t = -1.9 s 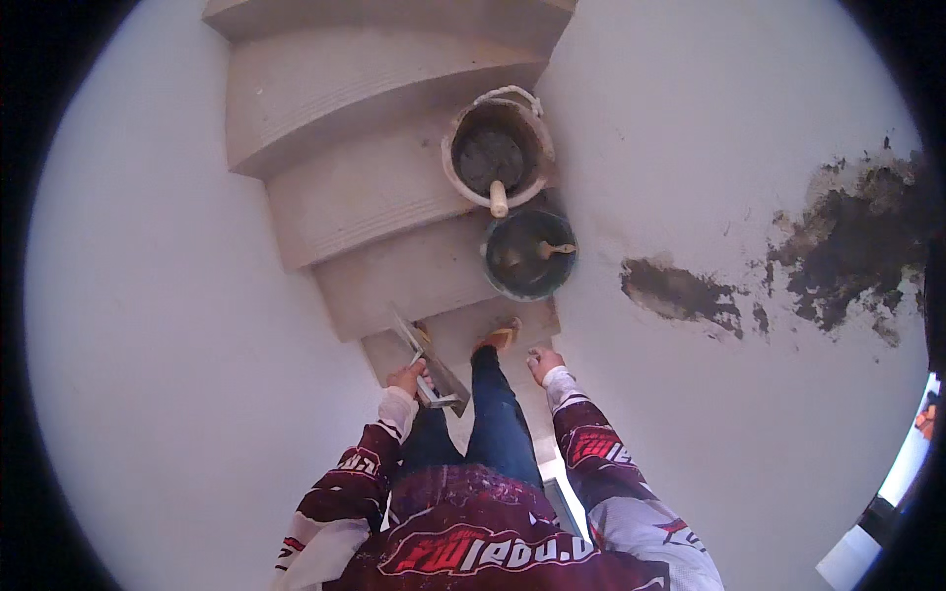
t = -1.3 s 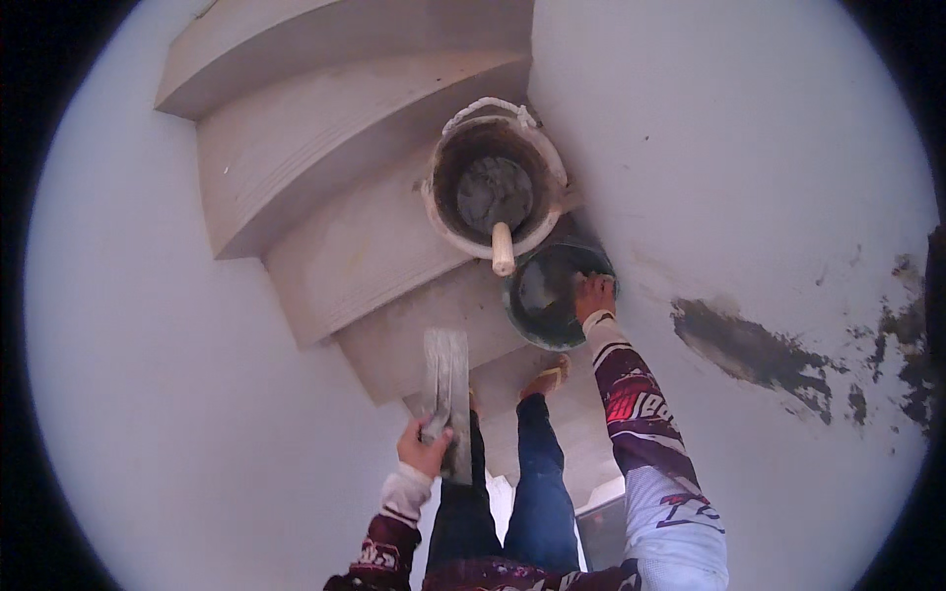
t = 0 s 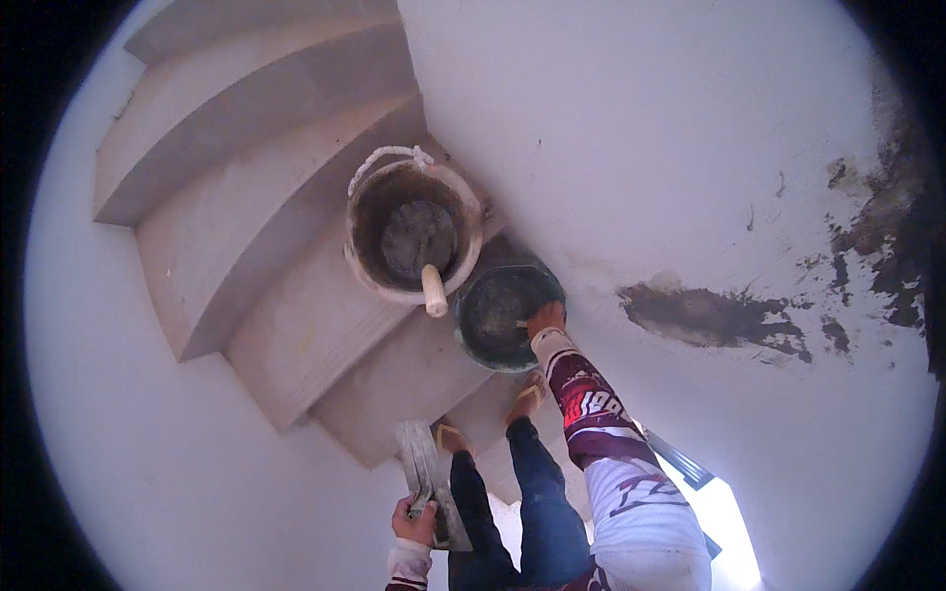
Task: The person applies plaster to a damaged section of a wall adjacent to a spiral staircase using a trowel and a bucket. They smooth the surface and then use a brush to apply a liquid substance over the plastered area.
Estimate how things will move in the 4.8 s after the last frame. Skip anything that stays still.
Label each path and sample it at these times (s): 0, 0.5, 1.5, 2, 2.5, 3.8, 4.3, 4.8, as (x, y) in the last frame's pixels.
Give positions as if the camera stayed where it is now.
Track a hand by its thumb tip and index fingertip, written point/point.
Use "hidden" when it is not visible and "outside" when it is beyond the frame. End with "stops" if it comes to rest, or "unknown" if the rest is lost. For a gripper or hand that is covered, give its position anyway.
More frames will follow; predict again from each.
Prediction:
rectangular steel plastering trowel: (430, 485) (429, 487) (440, 461) (406, 347) (443, 231) (437, 224) (485, 310) (529, 423)
left hand: (432, 503)/(420, 497) (428, 501)/(417, 496) (418, 464)/(429, 459) (402, 390)/(405, 369) (428, 237)/(443, 229) (425, 249)/(440, 233) (483, 351)/(489, 330) (528, 448)/(532, 432)
right hand: (534, 326)/(539, 325) (526, 346)/(534, 341) (541, 348)/(549, 339) (570, 428)/(576, 416) (609, 476)/(609, 473) (613, 472)/(616, 462) (602, 475)/(607, 463) (787, 459)/(831, 482)

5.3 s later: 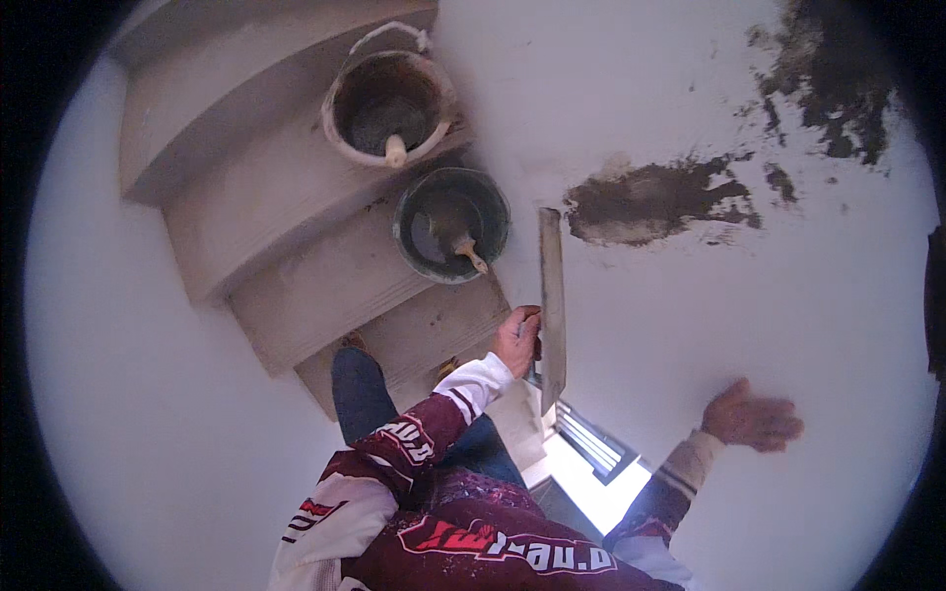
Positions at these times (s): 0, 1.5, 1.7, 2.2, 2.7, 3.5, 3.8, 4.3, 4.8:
rectangular steel plastering trowel: (551, 307) (588, 294) (582, 275) (591, 304) (617, 321) (587, 211) (585, 216) (575, 202) (574, 198)
left hand: (534, 315)/(537, 311) (583, 313)/(570, 307) (575, 286)/(562, 283) (585, 319)/(572, 314) (609, 339)/(595, 329) (586, 238)/(586, 223) (582, 252)/(583, 234) (578, 226)/(576, 217) (561, 213)/(554, 204)

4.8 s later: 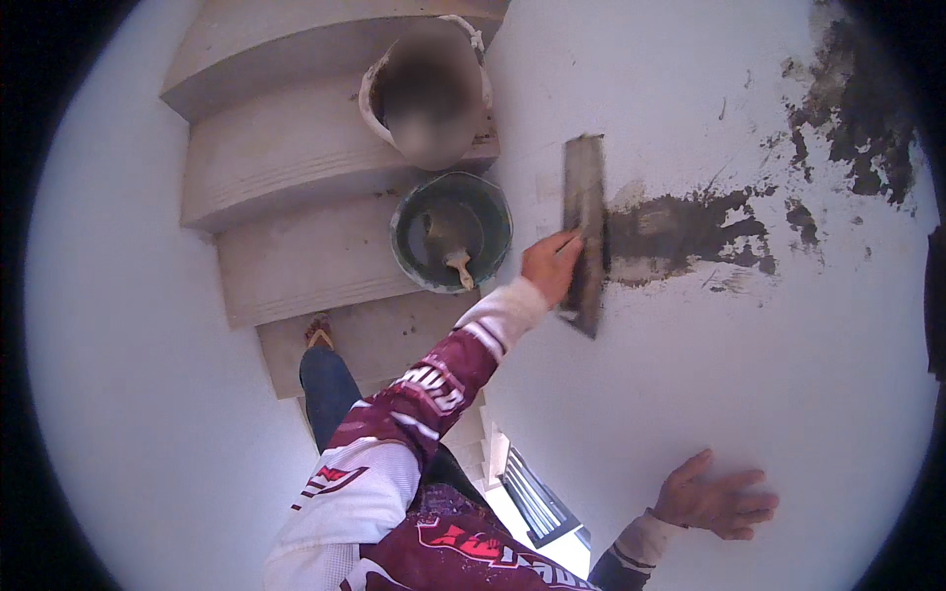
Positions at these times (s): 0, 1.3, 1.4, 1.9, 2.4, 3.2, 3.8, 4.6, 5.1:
rectangular steel plastering trowel: (584, 233) (438, 293) (446, 307) (582, 279) (568, 286) (573, 268) (625, 235) (600, 213) (578, 213)
left hand: (566, 244)/(562, 235) (439, 293)/(422, 298) (444, 298)/(428, 301) (563, 300)/(558, 284) (575, 294)/(563, 279) (580, 266)/(567, 261) (607, 253)/(591, 246) (600, 236)/(583, 229) (577, 221)/(563, 227)

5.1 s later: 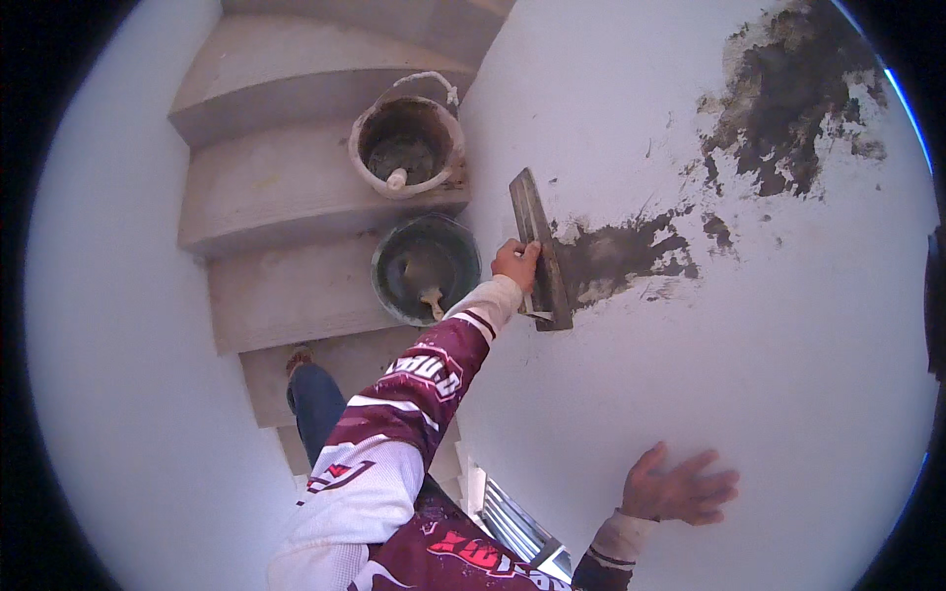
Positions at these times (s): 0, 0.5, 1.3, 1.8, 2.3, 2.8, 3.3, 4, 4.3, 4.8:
rectangular steel plastering trowel: (541, 250) (548, 255) (551, 284) (531, 271) (554, 267) (603, 244) (550, 275) (632, 208) (539, 324) (602, 292)
left hand: (540, 256)/(528, 263) (549, 267)/(535, 266) (552, 293)/(534, 286) (537, 279)/(523, 284) (555, 281)/(536, 274) (588, 274)/(577, 248) (541, 294)/(532, 270) (621, 230)/(597, 201) (542, 324)/(523, 315) (595, 305)/(576, 278)

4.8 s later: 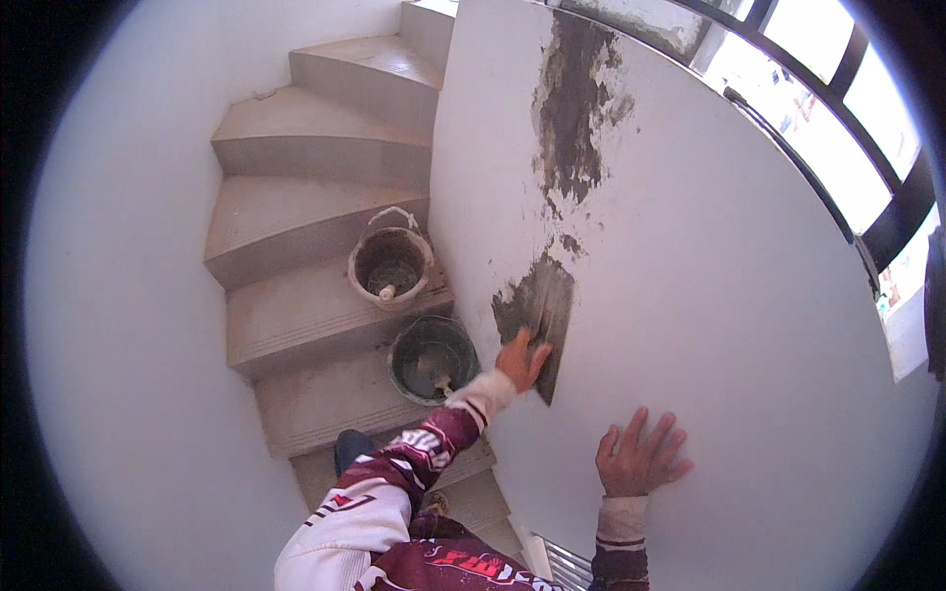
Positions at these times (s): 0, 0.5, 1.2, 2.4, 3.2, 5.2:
rectangular steel plastering trowel: (551, 331) (561, 342) (546, 358) (530, 292) (530, 383) (416, 267)
left hand: (546, 342)/(530, 328) (554, 354)/(538, 340) (549, 368)/(535, 360) (537, 300)/(522, 300) (537, 382)/(527, 386) (434, 288)/(415, 273)
right hand: (622, 431)/(646, 409) (624, 433)/(650, 409) (631, 430)/(657, 409) (626, 429)/(652, 404) (630, 431)/(657, 406) (641, 453)/(683, 431)

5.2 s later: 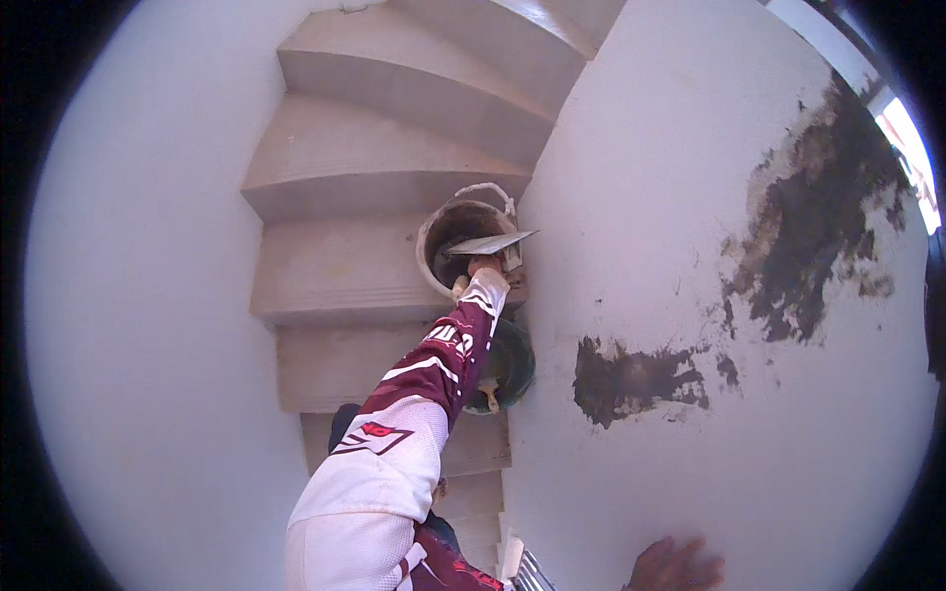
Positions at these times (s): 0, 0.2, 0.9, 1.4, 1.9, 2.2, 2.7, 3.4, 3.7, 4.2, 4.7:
rectangular steel plastering trowel: (491, 244) (481, 246) (480, 240) (510, 346) (576, 459) (596, 466) (607, 444) (593, 470) (605, 419) (622, 412) (621, 356)
left hand: (505, 275)/(487, 250) (500, 278)/(485, 258) (504, 280)/(488, 264) (513, 368)/(520, 359) (562, 469)/(569, 455) (581, 478)/(582, 456) (592, 461)/(591, 439) (582, 480)/(581, 460) (599, 436)/(595, 417) (615, 432)/(618, 409) (616, 370)/(613, 367)
right hand: (663, 543)/(707, 536) (669, 537)/(706, 538) (663, 545)/(703, 540) (672, 530)/(704, 525) (663, 587)/(691, 587) (665, 586)/(695, 588) (666, 580)/(697, 579) stops

